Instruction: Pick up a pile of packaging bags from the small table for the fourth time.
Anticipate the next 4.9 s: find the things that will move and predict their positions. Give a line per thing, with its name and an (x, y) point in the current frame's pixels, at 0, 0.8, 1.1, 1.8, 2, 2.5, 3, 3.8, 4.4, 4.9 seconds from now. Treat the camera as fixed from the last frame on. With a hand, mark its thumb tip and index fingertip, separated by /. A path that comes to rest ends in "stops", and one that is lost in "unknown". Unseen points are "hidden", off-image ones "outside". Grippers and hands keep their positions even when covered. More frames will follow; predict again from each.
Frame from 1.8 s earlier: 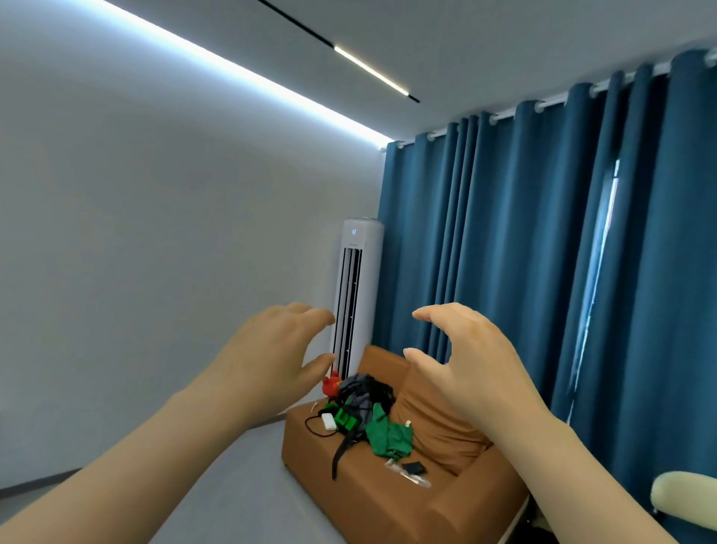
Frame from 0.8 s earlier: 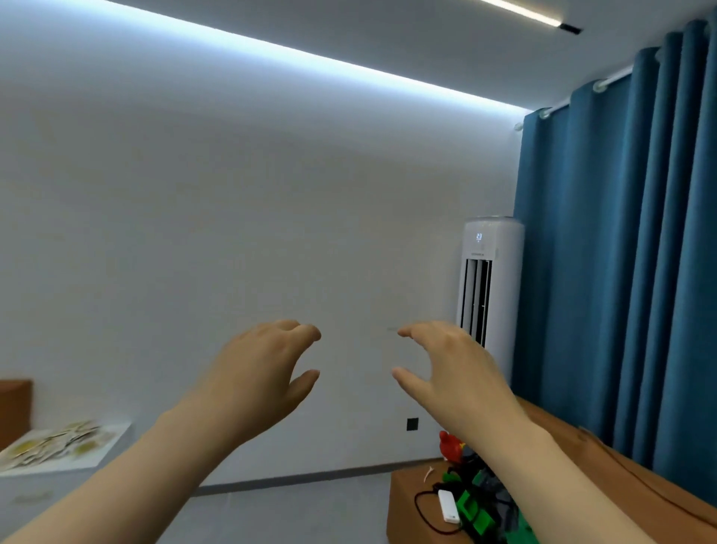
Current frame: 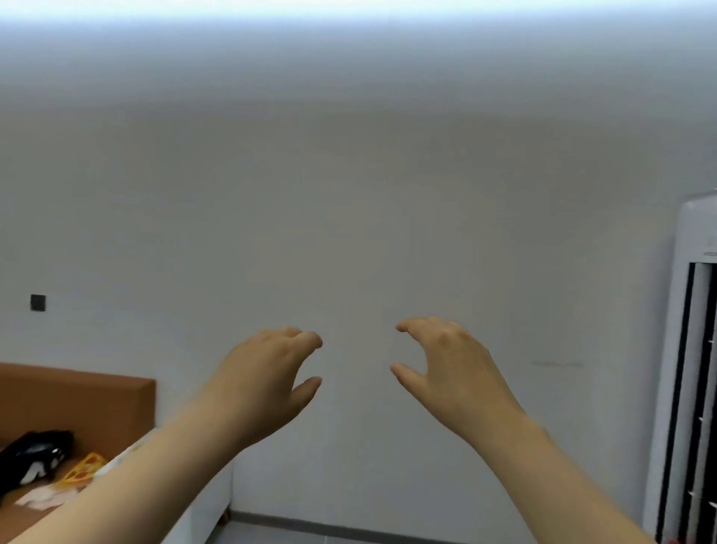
left hand: (328, 363)/(330, 327) (210, 341)/(209, 327) (191, 352)/(190, 340) (150, 373)/(149, 370) (133, 379)/(132, 377) (130, 389)/(130, 388) (143, 391)/(143, 390) (145, 434)/(141, 434) (147, 448)/(146, 441) (147, 446)/(142, 441)
right hand: (390, 356)/(393, 315) (254, 333)/(255, 317) (228, 344)/(229, 331) (197, 363)/(197, 357) (181, 372)/(183, 367) (175, 386)/(179, 384) (182, 395)/(187, 397) (166, 438)/(176, 443) (162, 448)/(169, 447) (162, 448)/(166, 445)

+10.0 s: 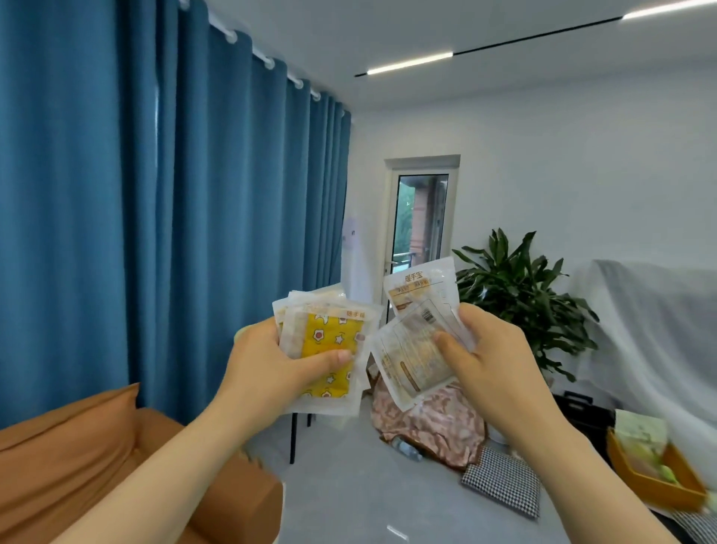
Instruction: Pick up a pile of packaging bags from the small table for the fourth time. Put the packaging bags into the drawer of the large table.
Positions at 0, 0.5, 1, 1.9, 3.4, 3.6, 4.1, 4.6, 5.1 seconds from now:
bunch of yellow and white packets: (327, 351) (387, 309) (411, 294) (546, 315) outside outside outside outside outside
bunch of white and beige packets: (419, 333) (437, 308) (452, 297) (578, 319) outside outside outside outside outside
left hand: (347, 352)/(335, 336) (399, 312)/(391, 302) (420, 296)/(415, 291) (553, 317)/(552, 313) outside outside outside outside outside
right hand: (437, 327)/(440, 338) (448, 306)/(451, 315) (462, 296)/(466, 305) (587, 322)/(584, 323) outside outside outside outside outside

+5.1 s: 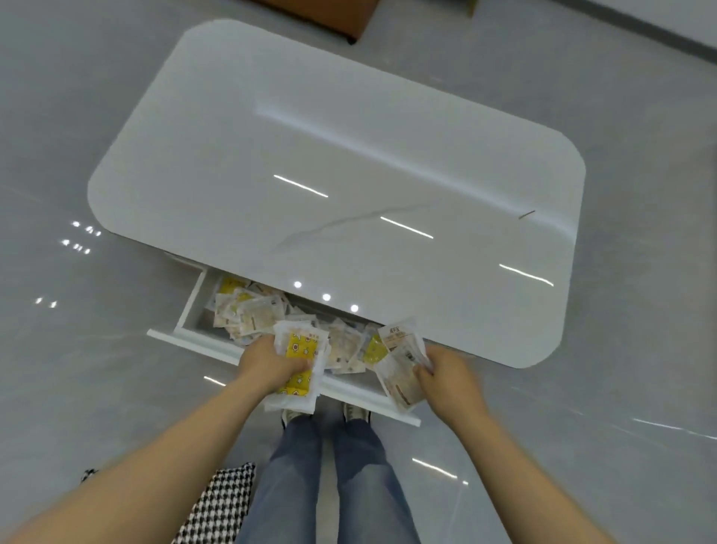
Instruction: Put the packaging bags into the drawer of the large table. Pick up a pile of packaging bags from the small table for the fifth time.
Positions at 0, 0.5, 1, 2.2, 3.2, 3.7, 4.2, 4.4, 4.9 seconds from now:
bunch of yellow and white packets: (298, 362) (309, 329) (300, 329) hidden hidden hidden hidden hidden hidden
bunch of white and beige packets: (401, 363) (385, 366) (350, 349) hidden hidden hidden hidden hidden hidden
left hand: (312, 359)/(296, 355) (320, 340)/(308, 330) (291, 359)/(291, 343) unknown
right hand: (422, 364)/(418, 368) (400, 369)/(398, 375) (375, 357)/(377, 349) unknown

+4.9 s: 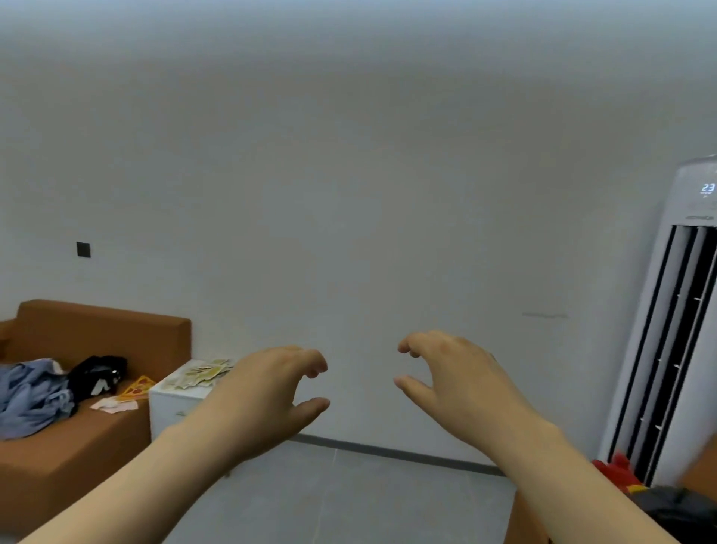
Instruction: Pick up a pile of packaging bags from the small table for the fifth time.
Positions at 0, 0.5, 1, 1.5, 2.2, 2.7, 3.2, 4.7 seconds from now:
left hand: (338, 389)/(339, 357) (325, 328)/(320, 314) (255, 302)/(252, 293) (227, 294)/(225, 289) (193, 296)/(190, 294) (177, 307)/(176, 306) (191, 321)/(189, 322) (214, 363)/(208, 364)
right hand: (394, 365)/(393, 335) (359, 309)/(355, 296) (288, 294)/(285, 285) (258, 289)/(258, 284) (224, 294)/(224, 292) (210, 306)/(212, 306) (222, 322)/(225, 324) (216, 367)/(224, 367)

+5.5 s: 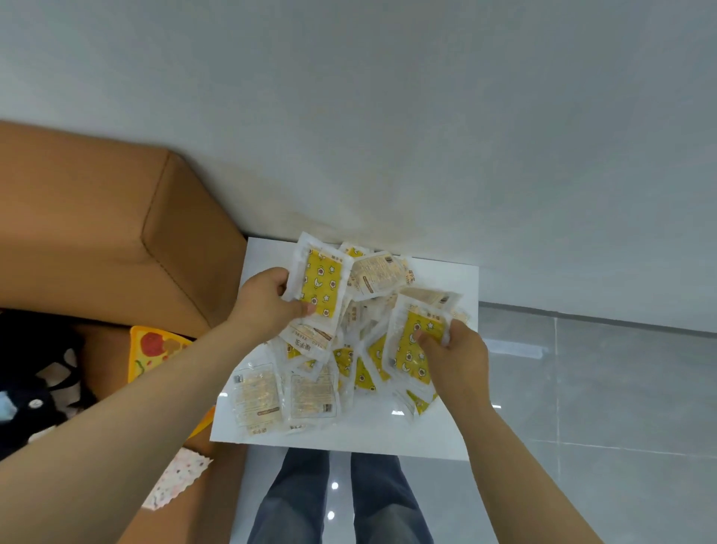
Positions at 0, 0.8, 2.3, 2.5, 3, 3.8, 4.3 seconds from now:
bunch of yellow patterned packets: (318, 296) (304, 306) hidden hidden hidden hidden hidden
fanned bunch of yellow and beige packets: (416, 342) (439, 343) hidden hidden hidden hidden hidden
left hand: (316, 306)/(295, 300) (301, 322)/(270, 309) unknown
right hand: (420, 330)/(430, 344) (448, 332)/(459, 348) unknown

